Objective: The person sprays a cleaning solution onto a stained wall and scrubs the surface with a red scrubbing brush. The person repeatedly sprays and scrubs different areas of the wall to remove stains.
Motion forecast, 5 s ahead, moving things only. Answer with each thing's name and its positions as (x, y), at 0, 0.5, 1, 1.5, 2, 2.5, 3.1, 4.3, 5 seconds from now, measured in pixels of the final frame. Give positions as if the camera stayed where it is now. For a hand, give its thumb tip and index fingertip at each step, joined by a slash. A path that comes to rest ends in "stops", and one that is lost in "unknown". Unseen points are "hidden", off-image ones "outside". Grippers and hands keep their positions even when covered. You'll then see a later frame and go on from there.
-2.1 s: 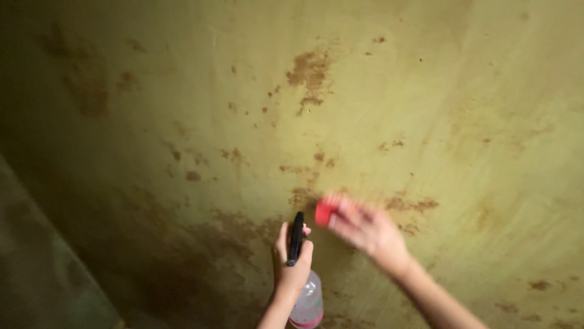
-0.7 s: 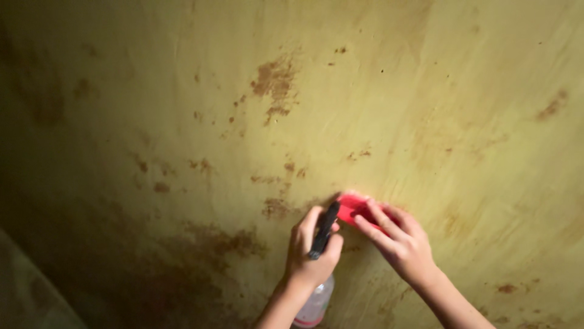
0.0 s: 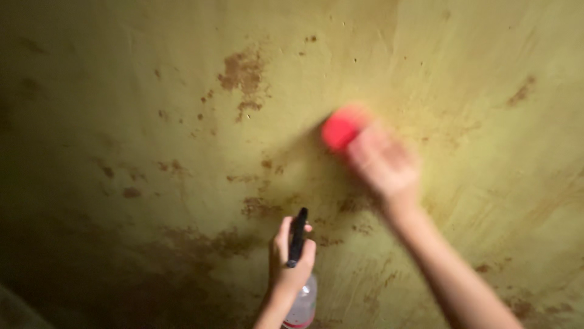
clear spray bottle with black trigger head: (296, 268) (287, 272) (290, 283) (306, 275) (305, 280) (346, 286) (376, 295) (414, 307) (468, 308)
red scrubbing brush: (350, 136) (354, 157) (345, 188) (375, 177) (358, 244) (394, 241) (437, 230) (539, 161) (556, 241)
left hand: (306, 240)/(303, 226) (297, 244)/(296, 232) (300, 266)/(298, 254) (313, 255)/(311, 242) (315, 270)/(306, 248) (357, 267)/(349, 247) (386, 271)/(379, 254) (421, 282)/(415, 264) (477, 288)/(473, 270)
right hand: (360, 167)/(359, 150) (375, 171)/(362, 156) (365, 194)/(337, 182) (388, 200)/(386, 179) (368, 254)/(362, 241) (404, 243)/(404, 231) (449, 241)/(448, 226) (536, 185)/(533, 174) (574, 232)/(570, 228)

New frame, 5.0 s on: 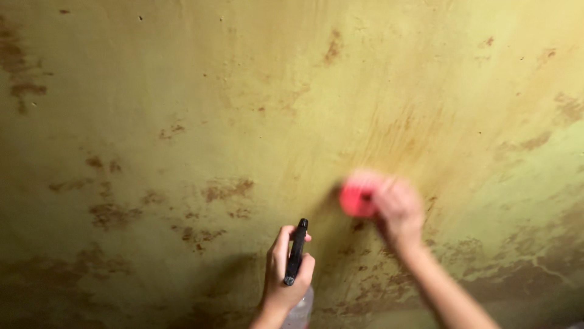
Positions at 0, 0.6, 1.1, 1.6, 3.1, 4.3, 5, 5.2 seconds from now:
clear spray bottle with black trigger head: (294, 276) (302, 270) (311, 277) (326, 273) (238, 255) (371, 218) (312, 243) (318, 240)
red scrubbing brush: (365, 197) (346, 244) (361, 253) (387, 255) (318, 179) (436, 217) (523, 95) (452, 143)
left hand: (303, 255)/(302, 237) (313, 251)/(310, 232) (320, 266)/(321, 246) (335, 262)/(334, 241) (254, 234)/(246, 215) (399, 185)/(394, 172) (325, 231)/(327, 216) (333, 225)/(334, 213)
right hand: (377, 186)/(374, 184) (363, 242)/(357, 226) (359, 266)/(376, 243) (375, 259)/(405, 250) (304, 196)/(338, 167) (412, 222)/(458, 217) (482, 115)/(561, 99) (436, 156)/(492, 146)

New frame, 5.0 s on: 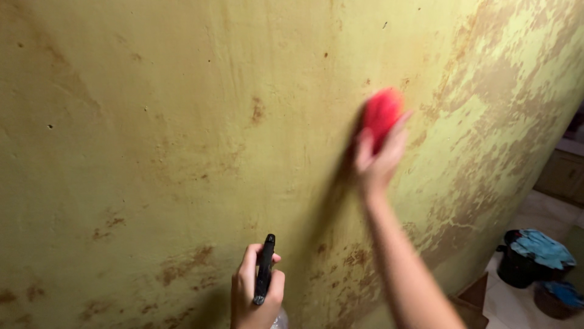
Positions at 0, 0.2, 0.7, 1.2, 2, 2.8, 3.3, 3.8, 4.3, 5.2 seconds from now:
clear spray bottle with black trigger head: (264, 288) (269, 283) (280, 276) (285, 276) (299, 284) (305, 291) (305, 321) (252, 317) (266, 318) (268, 315)
red scrubbing brush: (381, 122) (349, 165) (392, 149) (416, 148) (368, 228) (402, 174) (376, 266) (288, 243) (361, 270) (377, 258)
left hand: (273, 271)/(271, 256) (279, 264)/(277, 251) (292, 255)/(290, 242) (297, 258)/(296, 245) (309, 266)/(306, 250) (314, 274)/(310, 259) (312, 314)/(303, 288) (267, 320)/(260, 299) (269, 319)/(264, 299) (275, 320)/(272, 295)
right hand: (362, 139)/(402, 120) (342, 178)/(374, 161) (374, 167)/(411, 153) (391, 165)/(430, 151) (357, 229)/(389, 217) (385, 189)/(420, 178) (361, 272)/(391, 262) (286, 259)/(305, 238) (348, 277)/(381, 270) (365, 250)/(392, 248)

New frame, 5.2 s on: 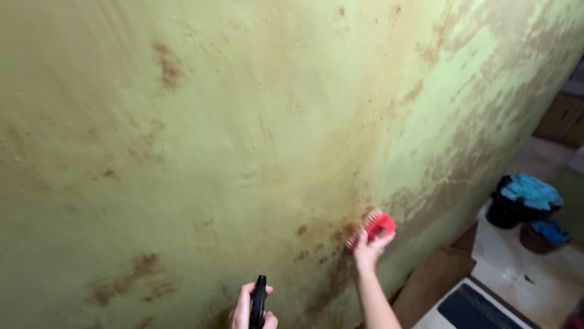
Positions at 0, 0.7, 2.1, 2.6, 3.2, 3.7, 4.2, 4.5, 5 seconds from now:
clear spray bottle with black trigger head: (257, 310) (243, 324) (269, 314) (271, 299) (291, 278) (303, 250) (276, 284) (264, 323) outside
red scrubbing brush: (372, 232) (362, 229) (342, 202) (325, 192) (349, 172) (342, 162) (404, 170) (367, 203) (215, 324)
left hand: (266, 314)/(259, 288) (253, 328)/(248, 305) (280, 320)/(276, 297) (281, 297)/(278, 282) (302, 281)/(300, 256) (314, 235)/(310, 212) (286, 263)/(282, 242) (273, 308)/(260, 280) outside
right hand: (358, 225)/(388, 220) (342, 233)/(375, 228) (333, 215)/(371, 203) (327, 205)/(364, 189) (339, 187)/(377, 169) (338, 177)/(380, 157) (387, 178)/(431, 167) (348, 213)/(388, 195) outside/(226, 306)

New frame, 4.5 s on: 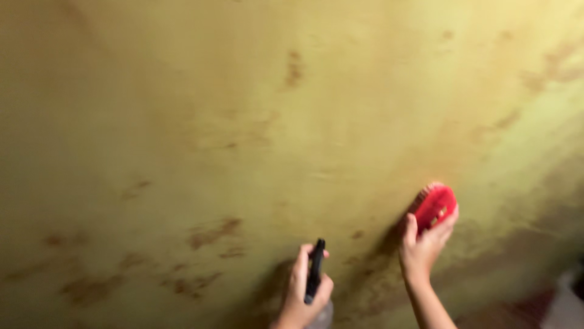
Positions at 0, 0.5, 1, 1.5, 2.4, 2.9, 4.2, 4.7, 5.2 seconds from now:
clear spray bottle with black trigger head: (313, 288) outside outside outside outside outside outside outside outside
red scrubbing brush: (433, 210) (276, 271) (162, 268) (143, 272) (154, 196) outside outside outside outside
left hand: (322, 278)/(316, 251) outside/(220, 306) (161, 327)/(131, 310) (179, 310)/(134, 311) outside outside outside outside outside
right hand: (410, 216)/(459, 207) (273, 286)/(289, 257) (183, 281)/(168, 253) (175, 295)/(154, 263) (165, 211)/(148, 180) (105, 326)/(66, 316) (52, 252)/(39, 234) (49, 300)/outside (40, 328)/outside

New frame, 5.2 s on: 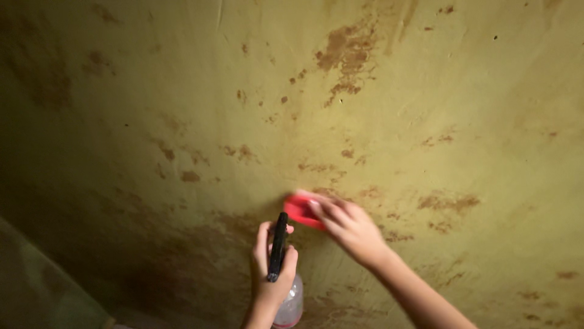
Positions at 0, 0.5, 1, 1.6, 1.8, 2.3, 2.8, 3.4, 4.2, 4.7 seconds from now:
clear spray bottle with black trigger head: (278, 272) (268, 273) (270, 273) (289, 273) (294, 279) (313, 293) (330, 292) (336, 292) (338, 290) (329, 292)
red scrubbing brush: (309, 210) (339, 208) (344, 207) (319, 213) (379, 213) (373, 206) (385, 230) (393, 234) (371, 210) (387, 235)
left hand: (291, 247)/(285, 228) (282, 249)/(278, 231) (283, 253)/(278, 232) (302, 251)/(295, 231) (306, 259)/(301, 240) (324, 275)/(319, 253) (342, 273)/(337, 253) (348, 271)/(343, 251) (349, 269)/(343, 248) (340, 268)/(335, 248)
right hand: (329, 220)/(316, 196) (349, 217)/(342, 192) (356, 225)/(347, 199) (346, 229)/(331, 204) (387, 228)/(384, 202) (390, 232)/(389, 208) (398, 246)/(397, 221) (403, 247)/(403, 222) (393, 235)/(389, 207) (398, 244)/(392, 218)

